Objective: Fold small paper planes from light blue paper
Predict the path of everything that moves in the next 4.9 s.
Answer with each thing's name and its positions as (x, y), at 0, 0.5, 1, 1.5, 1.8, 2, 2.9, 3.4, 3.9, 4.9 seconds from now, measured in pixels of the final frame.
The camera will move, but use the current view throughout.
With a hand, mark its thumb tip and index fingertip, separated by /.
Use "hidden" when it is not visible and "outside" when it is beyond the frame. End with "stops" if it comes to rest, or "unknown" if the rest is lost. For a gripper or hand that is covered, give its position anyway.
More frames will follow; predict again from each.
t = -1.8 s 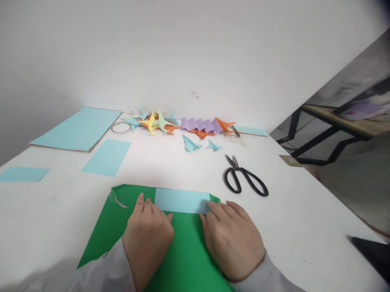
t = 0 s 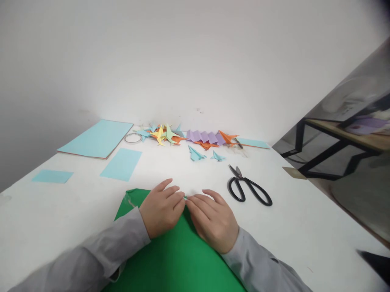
light blue paper sheet: (186, 197) (185, 195) (185, 198) (186, 202) (187, 203) (187, 200) (188, 194) (192, 187) (185, 198) (180, 195)
left hand: (182, 203)/(186, 204) (173, 191)/(177, 191) (182, 205)/(187, 204) (183, 209)/(187, 205) (184, 210)/(186, 209) (182, 204)/(182, 205) (178, 198)/(182, 195) (168, 181)/(171, 174) (171, 178)/(169, 180) (178, 192)/(180, 176)
right hand: (192, 208)/(184, 204) (205, 200)/(199, 197) (193, 209)/(183, 202) (194, 210)/(184, 207) (192, 210)/(185, 208) (198, 207)/(191, 204) (207, 199)/(197, 196) (211, 193)/(205, 192) (200, 198)/(193, 199) (198, 195)/(192, 207)

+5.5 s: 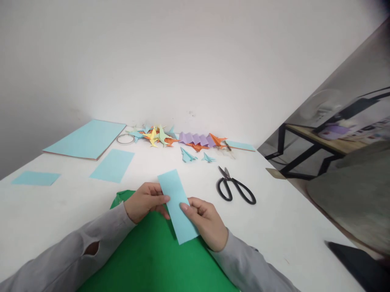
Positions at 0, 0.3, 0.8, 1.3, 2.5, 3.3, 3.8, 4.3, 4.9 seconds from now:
light blue paper sheet: (178, 206) (181, 210) (179, 210) (184, 211) (173, 231) (179, 223) (178, 207) stops
left hand: (175, 198)/(179, 198) (173, 200)/(181, 193) (175, 201)/(179, 196) (173, 200)/(178, 192) (172, 193)/(172, 193) (171, 205)/(175, 195) (174, 191)/(176, 186) (174, 191)/(180, 181) (177, 193)/(180, 183)
right hand: (181, 205)/(181, 214) (184, 201)/(184, 215) (184, 200)/(180, 214) (192, 197)/(184, 193) (187, 211)/(173, 197) (188, 200)/(179, 192) (185, 186)/(178, 180) (182, 189)/(177, 184) (185, 190)/(179, 184)

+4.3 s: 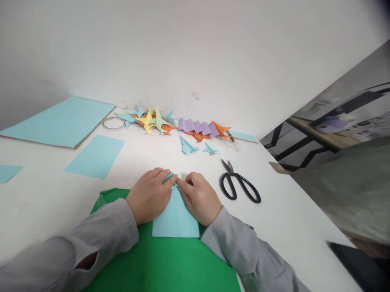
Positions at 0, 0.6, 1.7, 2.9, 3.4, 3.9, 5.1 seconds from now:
light blue paper sheet: (175, 208) (176, 209) (175, 217) stops
left hand: (171, 189)/(179, 176) (175, 192)/(178, 179) (172, 195)/(173, 185) (173, 194)/(173, 182) (171, 193)/(178, 181) (172, 193)/(176, 182) (168, 191)/(175, 184)
right hand: (180, 186)/(174, 179) (184, 188)/(177, 181) (187, 189)/(179, 182) (180, 191)/(175, 186) (183, 196)/(177, 190) stops

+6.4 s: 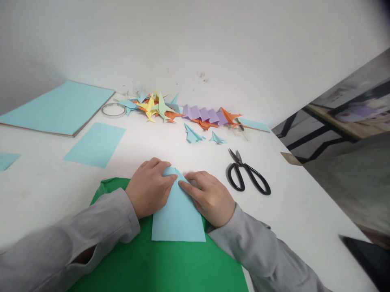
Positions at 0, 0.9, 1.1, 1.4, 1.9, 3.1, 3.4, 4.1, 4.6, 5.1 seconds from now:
left hand: (171, 182)/(177, 178) (168, 182)/(177, 178) (167, 181)/(177, 179) (168, 184)/(177, 179) (178, 190)/(186, 175) (181, 191)/(179, 168) (173, 182)/(172, 160) (174, 190)/(179, 173) (178, 192)/(182, 178) (181, 194)/(186, 175)
right hand: (187, 186)/(180, 183) (186, 187)/(178, 183) (187, 188)/(177, 183) (188, 190)/(178, 183) (191, 192)/(183, 189) (185, 195)/(190, 206) (181, 187)/(177, 176) (181, 186)/(178, 167) (183, 189)/(182, 181) (184, 183)/(181, 177)

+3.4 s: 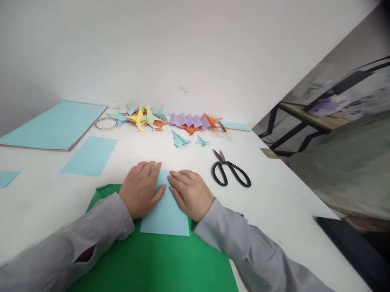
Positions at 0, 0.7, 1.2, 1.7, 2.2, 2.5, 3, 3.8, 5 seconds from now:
left hand: (163, 184)/(162, 164) (164, 191)/(169, 176) (168, 192)/(172, 180) (171, 195)/(175, 177) (171, 195)/(174, 176) (172, 194)/(175, 174) (173, 192)/(171, 172) (158, 176)/(158, 169) (164, 186)/(170, 186)
right hand: (171, 188)/(167, 179) (171, 187)/(168, 170) (172, 190)/(172, 183) (174, 184)/(171, 179) (175, 184)/(175, 187) (175, 184)/(176, 188) (176, 184)/(178, 191) (170, 188)/(165, 178) (170, 187)/(168, 172)

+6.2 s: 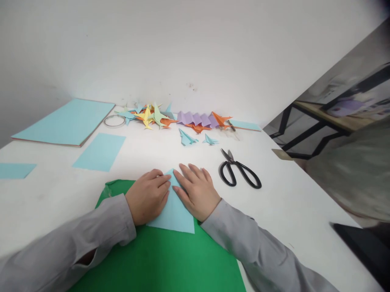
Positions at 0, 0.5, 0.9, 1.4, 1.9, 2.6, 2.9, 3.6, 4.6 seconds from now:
left hand: (170, 191)/(173, 186) (172, 194)/(178, 184) (174, 197)/(178, 186) (173, 198)/(178, 187) stops

